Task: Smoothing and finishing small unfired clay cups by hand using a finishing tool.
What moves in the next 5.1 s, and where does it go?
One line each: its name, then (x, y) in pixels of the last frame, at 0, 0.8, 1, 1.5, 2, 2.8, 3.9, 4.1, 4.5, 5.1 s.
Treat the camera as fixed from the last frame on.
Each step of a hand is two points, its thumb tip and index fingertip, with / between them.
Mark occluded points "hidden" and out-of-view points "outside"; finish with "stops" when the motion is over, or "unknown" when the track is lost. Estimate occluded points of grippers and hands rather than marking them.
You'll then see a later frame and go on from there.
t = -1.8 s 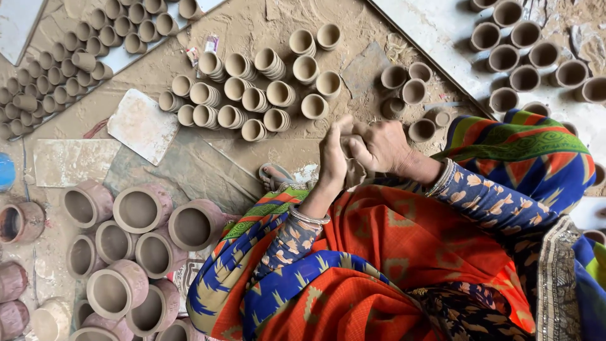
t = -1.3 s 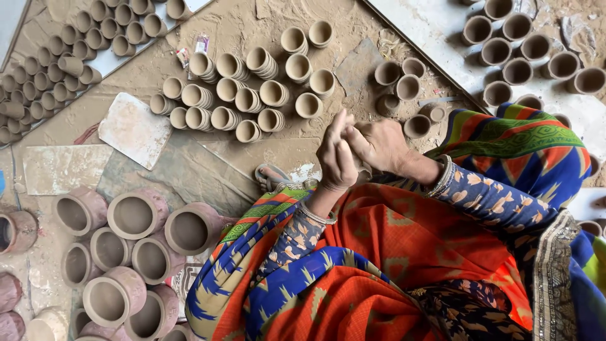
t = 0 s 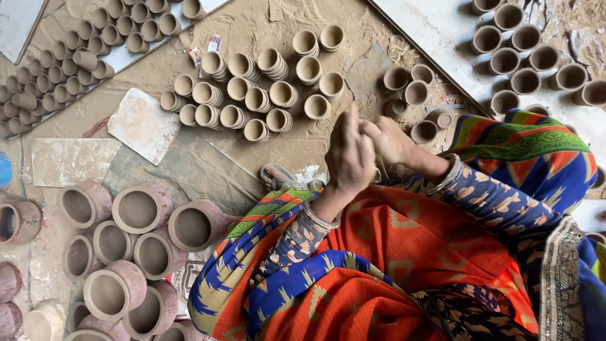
small unfired clay cup: hidden hidden (362, 151) (351, 153) hidden hidden (357, 155) (360, 154) (386, 116) (391, 113)
flat grey sandpaper piece: hidden (368, 175) (322, 149) (351, 175) hidden hidden (351, 178) (349, 177) (325, 132) (324, 111)
left hand: (345, 129)/(347, 109) (338, 128)/(345, 106) (373, 167)/(371, 130) (333, 126)/(350, 110) (373, 164)/(370, 131) (367, 164)/(364, 132) (327, 133)/(348, 122) (330, 140)/(350, 116) (299, 107)/(322, 90) (311, 115)/(310, 104)
right hand: (359, 132)/(360, 135) (355, 130)/(360, 135) (354, 154)/(358, 156) (355, 140)/(365, 136) (354, 145)/(358, 138) (353, 143)/(348, 137) (357, 143)/(361, 135) (366, 146)/(364, 132) (393, 86)/(375, 108) (397, 88)/(373, 125)

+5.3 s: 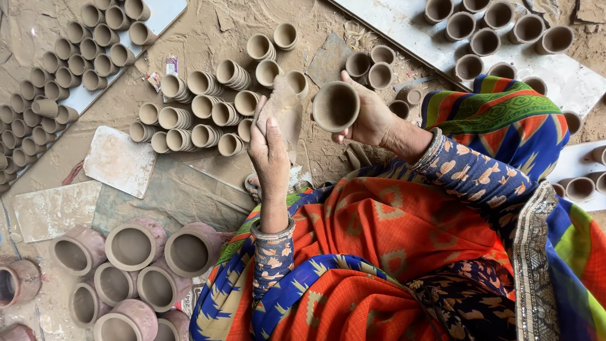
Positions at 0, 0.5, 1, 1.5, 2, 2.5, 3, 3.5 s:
small unfired clay cup: (336, 106) (328, 106) (353, 114) (337, 119) (340, 129) (349, 108) (356, 105) (360, 101)
flat grey sandpaper piece: (285, 114) (277, 113) (295, 116) (337, 141) (330, 147) (343, 145) (275, 127) (312, 122)
left hand: (272, 121)/(267, 101) (269, 122)/(274, 114) (332, 131)/(334, 112) (345, 140)/(342, 117) (334, 141)/(332, 128) (344, 148)/(352, 138) (268, 130)/(266, 110) (342, 132)/(352, 115)
right hand: (347, 76)/(321, 106) (342, 85)/(319, 103) (345, 88)/(332, 102) (338, 97)/(327, 105) (330, 105)/(327, 116) (344, 88)/(337, 101) (362, 74)/(334, 94) (354, 78)/(337, 100)

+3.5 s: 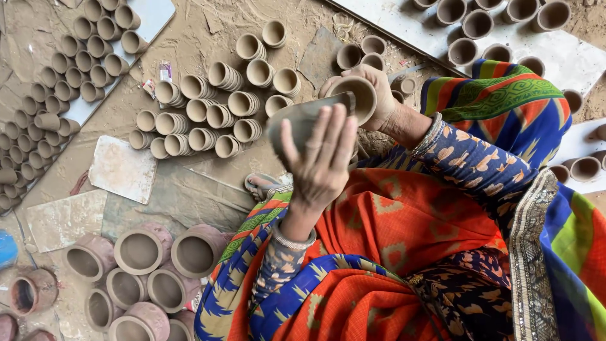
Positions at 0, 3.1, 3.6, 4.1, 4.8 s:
small unfired clay cup: (353, 98) (363, 90) (363, 88) (372, 90) (349, 90)
flat grey sandpaper piece: (303, 123) (348, 109) (349, 106) (356, 108) (332, 110)
left hand: (335, 132)/(343, 114) (361, 107)/(364, 97) (363, 107)/(364, 98) (371, 108)/(372, 96) (348, 109)/(350, 94)

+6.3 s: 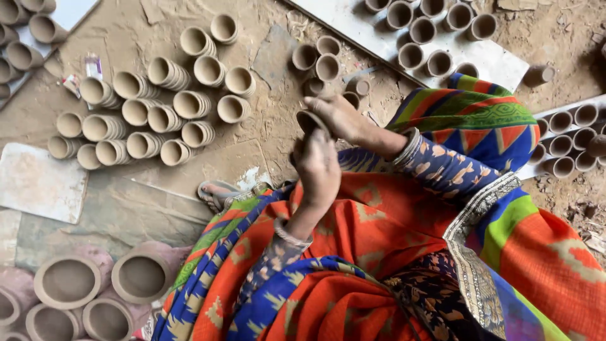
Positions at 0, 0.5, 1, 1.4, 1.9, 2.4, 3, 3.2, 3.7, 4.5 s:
small unfired clay cup: (313, 123) (322, 117) (340, 100) hidden hidden hidden hidden hidden hidden hidden
flat grey sandpaper piece: (292, 131) (278, 120) (248, 132) (294, 128) hidden hidden hidden hidden hidden hidden
left hand: (328, 135)/(322, 123) (316, 143)/(324, 126) (249, 138)/(239, 111) (337, 144)/(328, 114) (303, 138)/(296, 107) (334, 156)/(333, 129) (312, 142)/(301, 105) (345, 176)/(350, 148) (287, 136)/(266, 114) (298, 128)/(284, 93)
right hand: (308, 96)/(305, 110) (315, 92)/(312, 115) (345, 67)/(324, 77) (311, 93)/(300, 116) (297, 132)/(309, 138) (302, 135)/(308, 130) (294, 135)/(300, 148) (294, 147)/(305, 148) (297, 137)/(299, 134) (299, 120)/(296, 123)

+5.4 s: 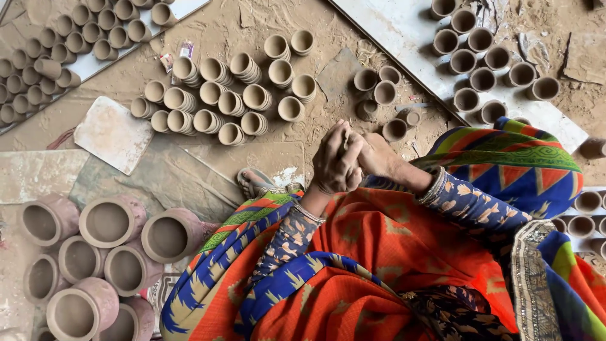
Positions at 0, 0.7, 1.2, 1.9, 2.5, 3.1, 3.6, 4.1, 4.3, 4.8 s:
small unfired clay cup: hidden hidden hidden (365, 134) (391, 118) (376, 112) (403, 107) (413, 112) (414, 113) (403, 126)
flat grey sandpaper piece: hidden hidden hidden (334, 135) (310, 104) (292, 157) (287, 144) stops
left hand: (362, 169)/(363, 142) (359, 167)/(358, 139) (334, 129)/(329, 106) (313, 106)/(342, 98) (295, 95)/(293, 72) (292, 123)/(292, 118) (328, 166)/(326, 168) (334, 163)/(334, 160) (335, 160)/(335, 153) (335, 147)/(337, 143)
right hand: (349, 144)/(346, 153) (348, 145)/(346, 152) (344, 137)/(345, 130) (372, 123)/(360, 126) (395, 98)/(380, 121) (397, 101)/(374, 117) (423, 92)/(393, 107) (439, 96)/(405, 109) (440, 97)/(404, 112) (424, 101)/(396, 113)

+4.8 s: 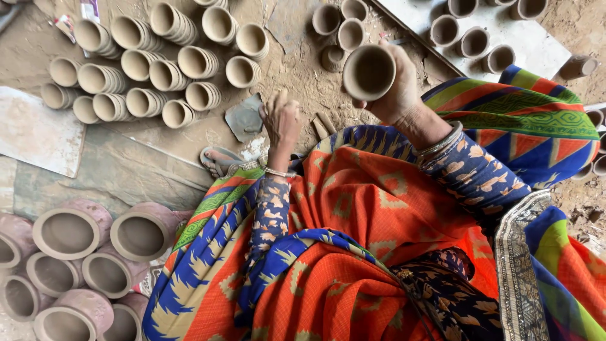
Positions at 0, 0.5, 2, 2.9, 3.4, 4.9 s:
small unfired clay cup: (369, 72) (358, 81) (338, 96) (330, 86) (328, 89) (320, 90)
small thin scraping tool: (281, 97) (279, 69) hidden hidden hidden hidden
left hand: (300, 102)/(301, 97) (276, 76)/(276, 64) (331, 105)/(331, 97) (332, 102)/(330, 100) (324, 105)/(323, 101) (313, 102)/(312, 103)
right hand: (392, 35)/(359, 55) (374, 45)/(330, 63) (341, 65)/(335, 82) (332, 62)/(331, 70) (332, 71)/(327, 67) (327, 60)/(328, 79)

